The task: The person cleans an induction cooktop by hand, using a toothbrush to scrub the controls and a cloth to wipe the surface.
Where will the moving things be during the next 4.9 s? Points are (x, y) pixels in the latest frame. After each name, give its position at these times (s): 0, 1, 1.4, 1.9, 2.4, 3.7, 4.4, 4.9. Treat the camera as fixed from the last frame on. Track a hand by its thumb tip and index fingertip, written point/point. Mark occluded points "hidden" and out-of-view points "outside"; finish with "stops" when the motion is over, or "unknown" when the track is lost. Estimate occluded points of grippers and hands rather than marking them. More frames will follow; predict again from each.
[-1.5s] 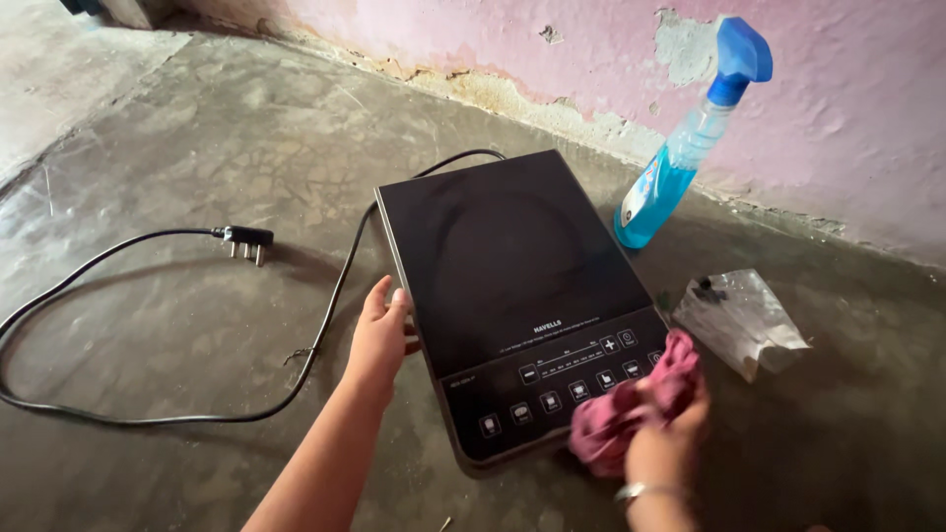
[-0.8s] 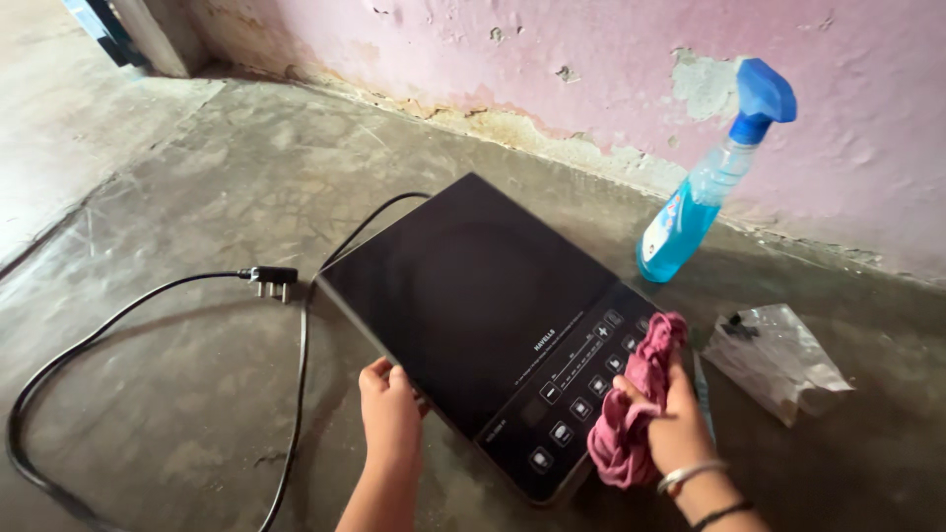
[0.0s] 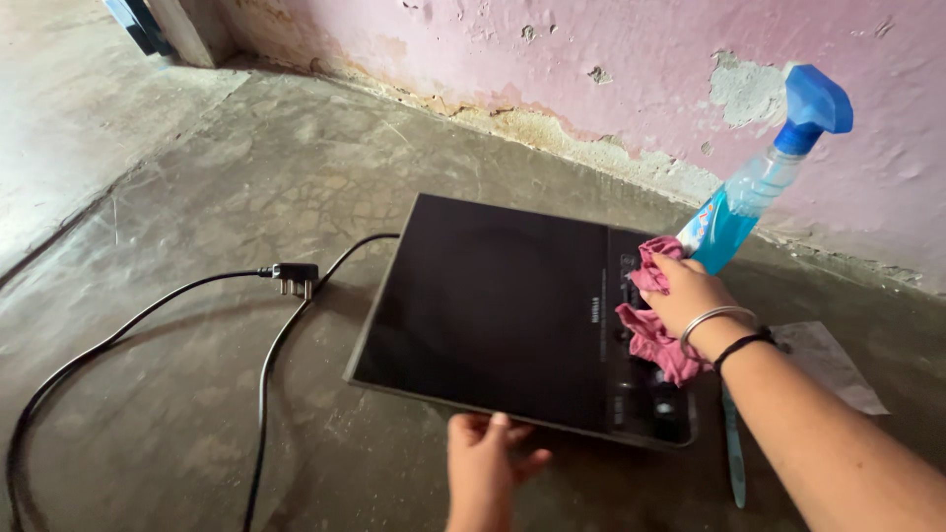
black induction cooktop: (525, 318) (539, 328) (553, 328) stops
pink cloth: (658, 313) (544, 321) (457, 308) (310, 404) (295, 419) (353, 468) (351, 437) (368, 440)
light teal toothbrush: (733, 443) (733, 443) (733, 443) (733, 443) (733, 443) (733, 443) (733, 443) (749, 425)
left hand: (499, 409)/(496, 411) (368, 396)/(366, 369) (367, 402)/(379, 369) (283, 357)/(310, 355) (277, 373)/(280, 363) (374, 427)/(373, 422) (371, 363)/(366, 356) (380, 356)/(378, 347)
right hand: (648, 294)/(658, 256) (522, 338)/(545, 304) (444, 331)/(448, 312) (312, 356)/(320, 339) (395, 323)/(387, 347) (460, 321)/(442, 330) (763, 417)/(763, 403) (741, 427)/(751, 414)

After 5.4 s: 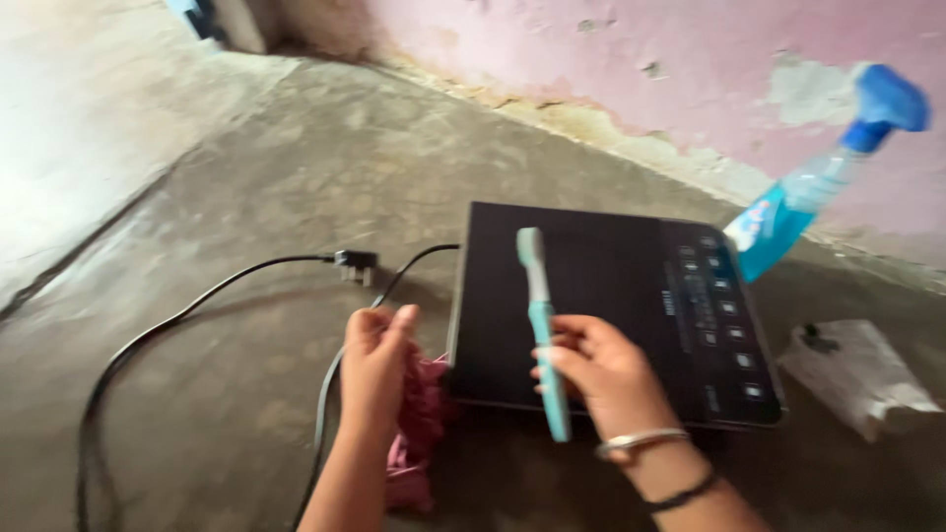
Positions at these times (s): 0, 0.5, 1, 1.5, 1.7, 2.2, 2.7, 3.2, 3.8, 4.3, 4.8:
light teal toothbrush: (542, 332) (393, 334) (415, 349) (431, 300) (437, 304) (447, 296) (443, 289) (446, 324) (438, 261) (445, 238) (442, 240)
left hand: (403, 312)/(400, 321) (411, 335)/(409, 329) (443, 365)/(422, 356) (445, 329)/(440, 310) (449, 342)/(441, 307) (450, 331)/(450, 299) (446, 323)/(447, 292) (441, 313)/(445, 296) (443, 286)/(444, 269) (445, 263)/(448, 249) (446, 265)/(447, 253)
right hand: (555, 348)/(551, 328) (484, 323)/(481, 319) (536, 331)/(526, 327) (527, 339)/(519, 336) (522, 339)/(518, 339) (521, 349)/(516, 345) (523, 348)/(517, 342) (525, 358)/(518, 352) (519, 361)/(517, 353) (511, 358)/(509, 348) (459, 308)/(454, 279)

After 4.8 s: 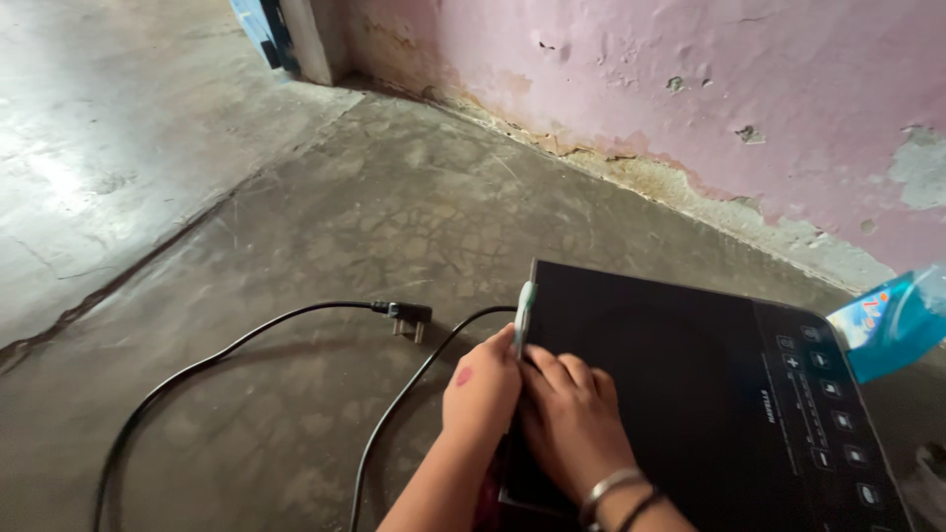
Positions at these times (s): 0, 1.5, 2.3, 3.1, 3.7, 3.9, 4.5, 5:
black induction cooktop: (692, 403) (691, 410) (714, 437) (691, 405) (699, 414) (696, 404) (693, 399) (695, 387)
light teal toothbrush: (520, 330) (526, 319) (499, 456) (495, 413) (487, 433) (484, 431) (476, 447) (465, 454)
left hand: (513, 347)/(511, 329) (512, 328)/(515, 313) (479, 495)/(493, 462) (475, 441)/(482, 408) (465, 470)/(472, 435) (466, 465)/(472, 428) (454, 486)/(462, 453) (437, 500)/(448, 466)
right hand: (526, 401)/(522, 365) (553, 387)/(558, 355) (558, 427)/(557, 386) (546, 372)/(551, 340) (552, 507)/(558, 410) (552, 492)/(557, 401) (550, 475)/(556, 388) (548, 456)/(554, 369)

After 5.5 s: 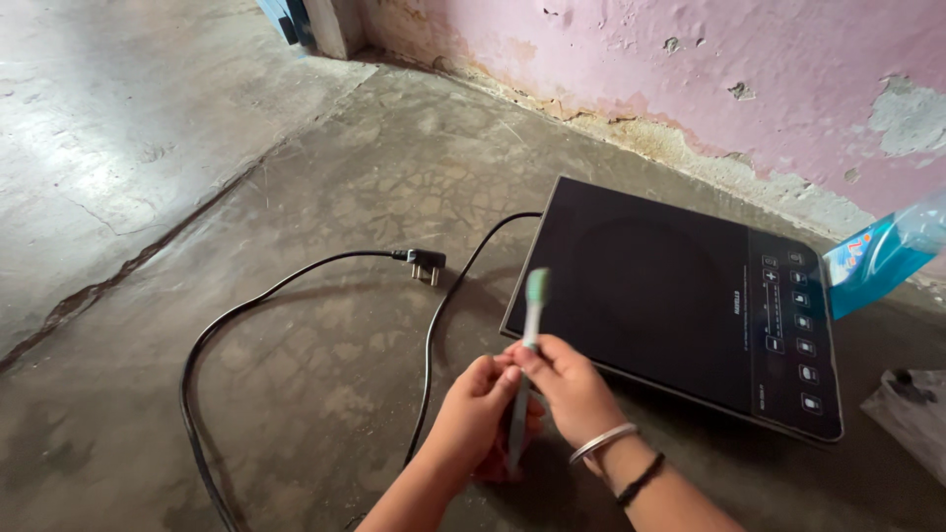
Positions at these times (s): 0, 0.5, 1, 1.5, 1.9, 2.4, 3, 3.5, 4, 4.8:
pink cloth: (503, 443) (503, 443) (507, 412) (508, 412) (509, 410) (506, 407) (508, 414) (508, 409) (508, 409) (492, 422)
light teal toothbrush: (525, 369) (559, 356) (537, 361) (530, 366) (541, 350) (545, 362) (541, 368) (526, 352) (520, 352) (600, 428)
left hand: (513, 370)/(524, 379) (497, 357)/(500, 327) (492, 366)/(505, 327) (496, 369)/(507, 330) (495, 372)/(504, 333) (496, 368)/(508, 327) (495, 371)/(506, 332) (493, 370)/(504, 334) (495, 370)/(506, 337) (515, 410)/(506, 398)
right hand: (518, 352)/(502, 365) (575, 373)/(562, 328) (558, 375)/(532, 343) (554, 383)/(529, 351) (561, 376)/(543, 346) (574, 389)/(551, 358) (573, 398)/(547, 362) (550, 378)/(532, 348) (537, 364)/(525, 349) (608, 442)/(612, 416)

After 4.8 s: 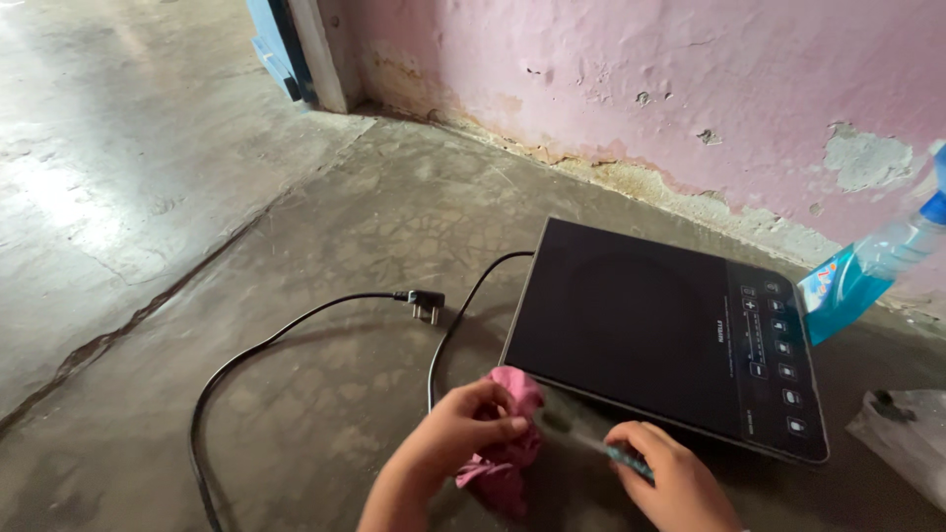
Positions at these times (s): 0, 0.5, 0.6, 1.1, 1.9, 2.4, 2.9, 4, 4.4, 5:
pink cloth: (503, 440) (586, 450) (626, 433) (670, 375) (535, 377) (601, 442) (639, 433) (578, 412) (578, 403) (559, 403)
light teal toothbrush: (603, 448) (684, 503) (684, 503) (684, 503) (684, 503) (684, 503) (684, 503) (684, 503) hidden hidden
left hand: (522, 432)/(513, 421) (556, 396)/(558, 385) (539, 385)/(534, 370) (493, 374)/(504, 353) (489, 350)/(499, 354) (553, 412)/(571, 400) (620, 399)/(616, 395) (509, 365)/(507, 350) (544, 362)/(505, 342) (493, 349)/(497, 332)
right hand: (612, 460)/(614, 436) (598, 432)/(590, 410) (657, 396)/(655, 379) (603, 382)/(627, 350) (554, 365)/(539, 339) (665, 394)/(684, 352) stops

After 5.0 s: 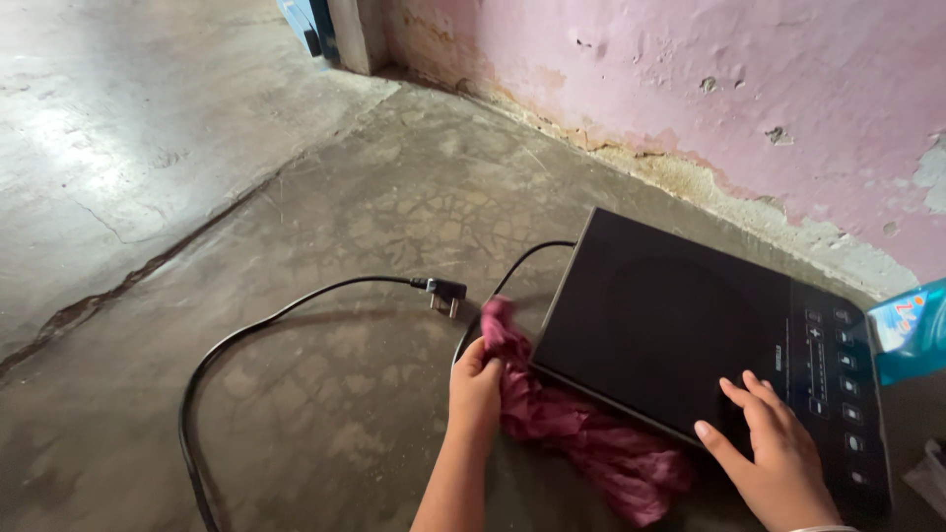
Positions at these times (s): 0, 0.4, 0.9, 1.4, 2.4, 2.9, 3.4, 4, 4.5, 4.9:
black induction cooktop: (709, 352) (711, 363) (717, 372) (684, 384) (707, 368) (721, 373) (723, 373) (715, 370) (714, 364) (711, 361)
pink cloth: (576, 426) (560, 426) (535, 432) (619, 312) (618, 308) (639, 317) (639, 286) (618, 309) (610, 319) (621, 271)
left hand: (507, 357)/(513, 338) (523, 367)/(527, 358) (537, 401)/(541, 392) (534, 359)/(527, 348) (556, 425)/(547, 430) (562, 432)/(549, 441) (559, 442)/(545, 431) (568, 445)/(543, 433) (566, 454)/(550, 432) (573, 445)/(547, 434)
right hand: (703, 428)/(727, 380) (575, 386)/(581, 335) (555, 431)/(567, 374) (701, 220)/(695, 208) (560, 388)/(552, 386) (583, 406)/(582, 394) (571, 319)/(558, 302) (563, 389)/(549, 378) (559, 428)/(546, 411) (562, 315)/(557, 310)

